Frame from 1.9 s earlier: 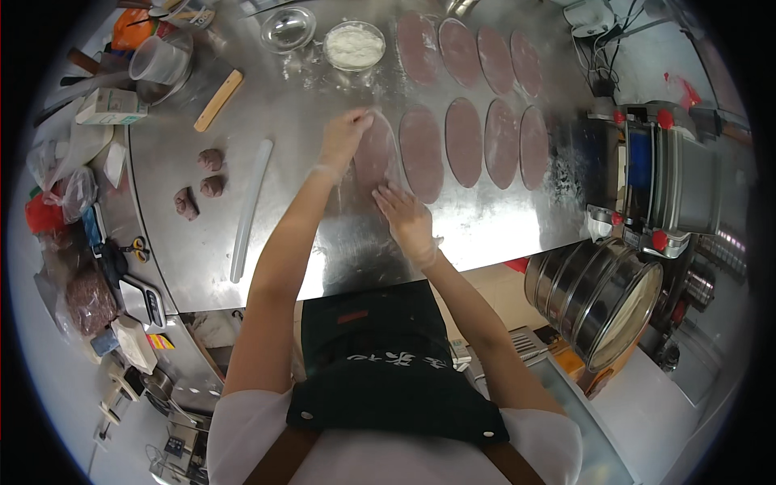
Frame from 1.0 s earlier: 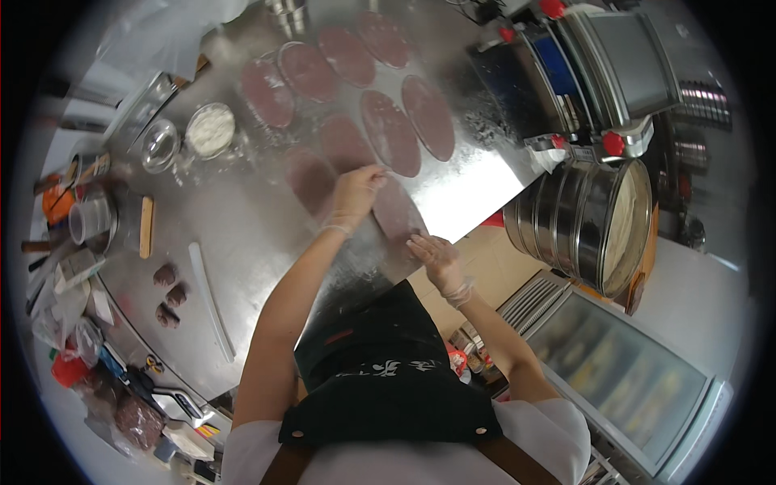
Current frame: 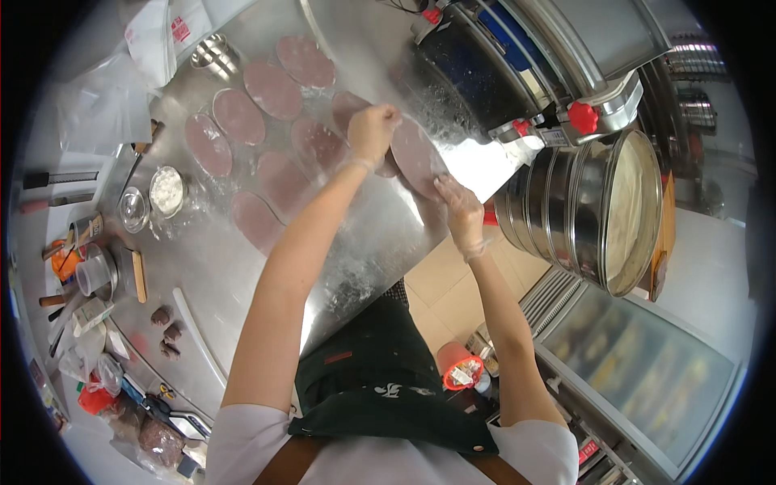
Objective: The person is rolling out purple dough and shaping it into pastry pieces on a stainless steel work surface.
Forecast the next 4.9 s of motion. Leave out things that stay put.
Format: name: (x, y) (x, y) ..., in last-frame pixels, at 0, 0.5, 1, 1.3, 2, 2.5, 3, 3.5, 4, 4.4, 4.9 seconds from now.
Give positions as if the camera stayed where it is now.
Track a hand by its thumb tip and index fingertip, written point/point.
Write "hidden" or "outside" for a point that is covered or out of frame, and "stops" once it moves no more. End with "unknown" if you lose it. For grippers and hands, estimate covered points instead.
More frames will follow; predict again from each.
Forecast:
oval purple dough sheet: (418, 158) (414, 111) (401, 105) stops
purple dough piece: (172, 331) (172, 331) (172, 331) (172, 331) (226, 336) (232, 323) (231, 326) stops
purple dough piece: (160, 315) (160, 315) (160, 315) (160, 315) (219, 308) (253, 301) (250, 304) stops
white rolling pin: (196, 337) (196, 337) (196, 337) (196, 337) (196, 337) (196, 337) (196, 337) (223, 329) (244, 327) (234, 322) (215, 308)
left hand: (400, 119)/(397, 115) (398, 90)/(389, 66) (290, 256)/(275, 238) (183, 339)/(165, 339) (236, 338)/(214, 326) (240, 313)/(216, 304) (240, 322)/(212, 310) (229, 347)/(211, 334) (242, 333)/(209, 327) (226, 318)/(195, 311) (190, 287)/(163, 284)
right hand: (450, 199)/(438, 184) (420, 161)/(424, 133) (315, 231)/(297, 215) (201, 315)/(188, 315) (230, 312)/(211, 297) (237, 309)/(226, 282) (236, 306)/(225, 277) (247, 299)/(221, 291) (266, 298)/(259, 269) (252, 284)/(243, 255) (219, 248)/(212, 218)

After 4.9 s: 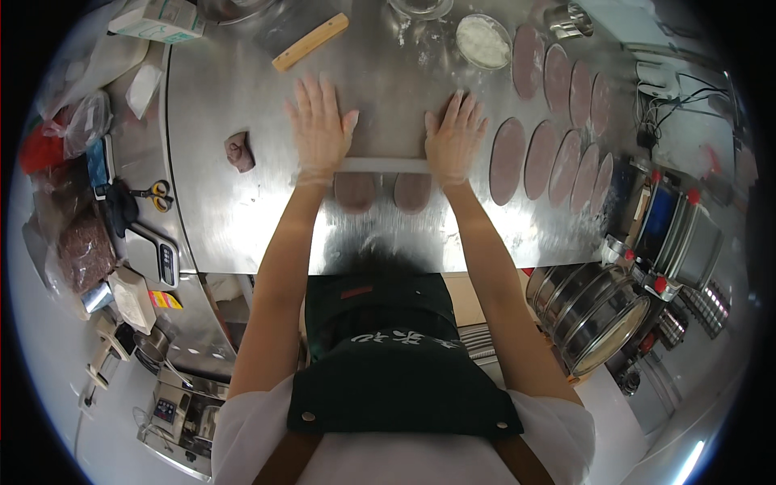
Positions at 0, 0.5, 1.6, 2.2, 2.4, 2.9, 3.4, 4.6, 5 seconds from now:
purple dough piece: (355, 188) (355, 188) (355, 188) (355, 188) (355, 188) (358, 190) (347, 170) (356, 175) (356, 175)
purple dough piece: (412, 189) (412, 189) (412, 189) (412, 189) (412, 189) (412, 190) (423, 175) (416, 178) (416, 178)
white rolling pin: (386, 165) (385, 194) (384, 205) (386, 160) (388, 158) (386, 111) stops
left hand: (356, 113)/(326, 78) (352, 163)/(316, 129) (349, 218)/(343, 189) (360, 119)/(332, 83) (353, 144)/(346, 109) (355, 164)/(354, 142) (361, 202)/(362, 192) (289, 191)/(290, 181) (333, 192)/(309, 169)
right hand: (428, 116)/(460, 94) (436, 160)/(455, 131) (424, 214)/(432, 189) (421, 119)/(443, 90) (427, 148)/(433, 122) (421, 164)/(426, 144) (425, 211)/(428, 201) (384, 144)/(384, 139) (446, 116)/(441, 94)

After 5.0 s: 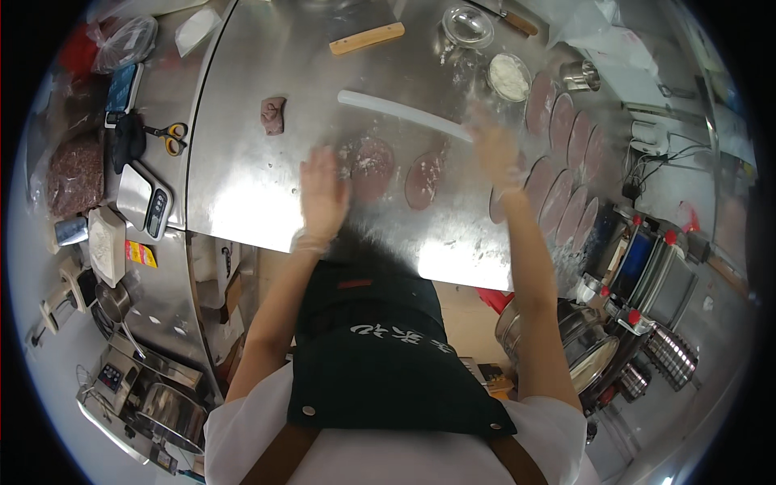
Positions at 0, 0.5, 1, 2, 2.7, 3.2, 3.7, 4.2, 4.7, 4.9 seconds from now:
white rolling pin: (415, 115) (415, 115) (415, 115) (400, 184) (410, 157) (417, 132) (408, 172) (404, 181) (388, 219) (383, 228)
left hand: (347, 179)/(331, 151) (399, 226)/(400, 186) (383, 196)/(380, 157) (371, 178)/(350, 133) (382, 131)/(363, 91) (397, 97)/(387, 60) (364, 172)/(383, 145) (378, 147)/(365, 102) (351, 223)/(341, 184) (344, 237)/(340, 204)
right hand: (466, 133)/(466, 113) (412, 204)/(423, 176) (404, 206)/(406, 179) (425, 194)/(451, 170) (448, 147)/(475, 131) (459, 120)/(482, 108) (436, 193)/(443, 169) (445, 161)/(473, 141) (422, 232)/(433, 208) (417, 248)/(426, 227)

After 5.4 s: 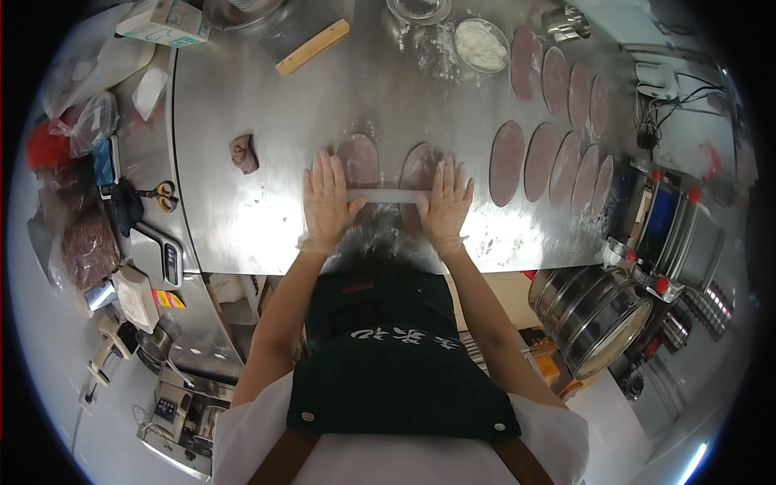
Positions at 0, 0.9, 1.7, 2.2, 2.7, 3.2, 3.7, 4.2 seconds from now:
purple dough piece: (359, 177) (359, 177) (359, 171) (363, 210) (355, 180) (365, 178) (353, 171) (353, 171)
purple dough piece: (420, 184) (420, 184) (419, 181) (421, 214) (418, 174) stops
white rolling pin: (387, 195) (395, 146) (400, 102) (400, 102) (400, 102) (399, 102) (392, 156) (386, 175)
left hand: (363, 195)/(336, 157) (373, 140)/(352, 97) (351, 140)/(347, 124) (358, 197)/(357, 190) (361, 227)/(368, 211) (359, 168)/(347, 163) (351, 177)/(316, 155) (364, 157)/(332, 122)
right hand: (419, 195)/(443, 164) (439, 124)/(466, 105) (428, 149)/(435, 135) (438, 198)/(440, 194) (418, 221)/(418, 205) (434, 120)/(432, 98) (436, 170)/(431, 148) (413, 172)/(435, 138)

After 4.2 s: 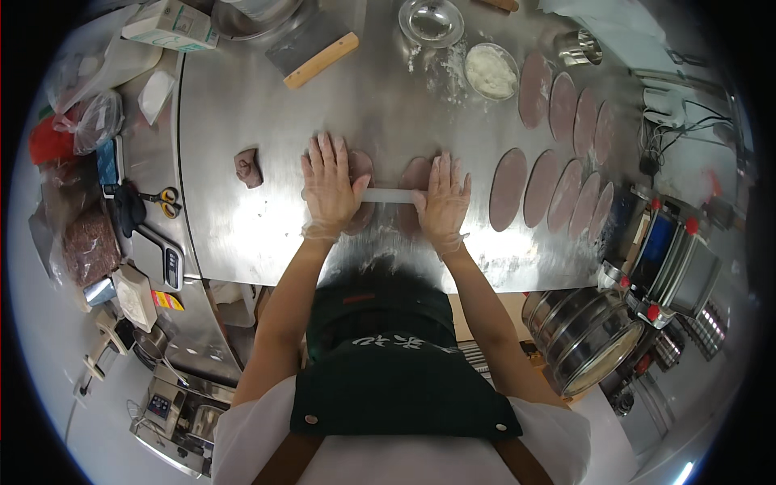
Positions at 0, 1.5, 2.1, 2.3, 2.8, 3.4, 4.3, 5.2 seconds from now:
white rolling pin: (388, 195) (387, 196) (382, 243) (381, 249) (385, 195) (387, 162) (386, 191) (385, 220)
left hand: (366, 175)/(336, 139) (357, 155)/(328, 118) (344, 255)/(330, 227) (336, 261)/(338, 237) (360, 186)/(336, 144) (359, 173)/(338, 132) (352, 161)/(326, 123) (355, 202)/(334, 163)
right hand: (414, 192)/(438, 159) (435, 161)/(457, 134) (421, 254)/(429, 233) (423, 259)/(426, 239) (418, 191)/(445, 160) (426, 180)/(441, 150) (427, 193)/(428, 169) (431, 205)/(445, 177)

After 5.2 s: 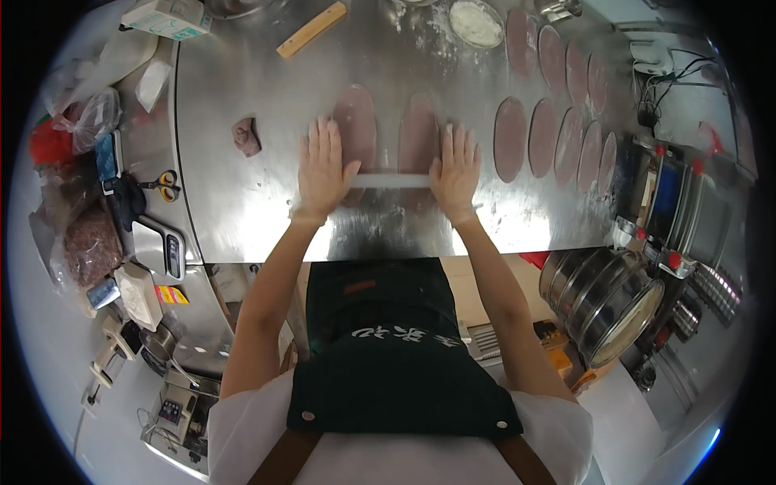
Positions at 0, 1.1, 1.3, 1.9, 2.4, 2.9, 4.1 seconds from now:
purple dough piece: (418, 148) (418, 148) (418, 148) (420, 157) (416, 190) (463, 145) (466, 121)
white rolling pin: (389, 181) (390, 123) (400, 113) (286, 144) stops
small bowl of flour: (477, 23) (477, 23) (477, 23) (477, 23) (477, 23) (477, 23) (351, 21)
left hand: (357, 168)/(333, 130) (365, 97)/(340, 57) (376, 103)/(368, 67) (289, 169)/(274, 149) (398, 203)/(409, 205) (459, 109)/(460, 107) (323, 67)/(320, 67)
right hand: (435, 166)/(446, 136) (428, 94)/(445, 68) (444, 85)/(449, 69) (421, 107)/(424, 97) (423, 188)/(423, 178) (469, 200)/(462, 179) (393, 97)/(391, 69)

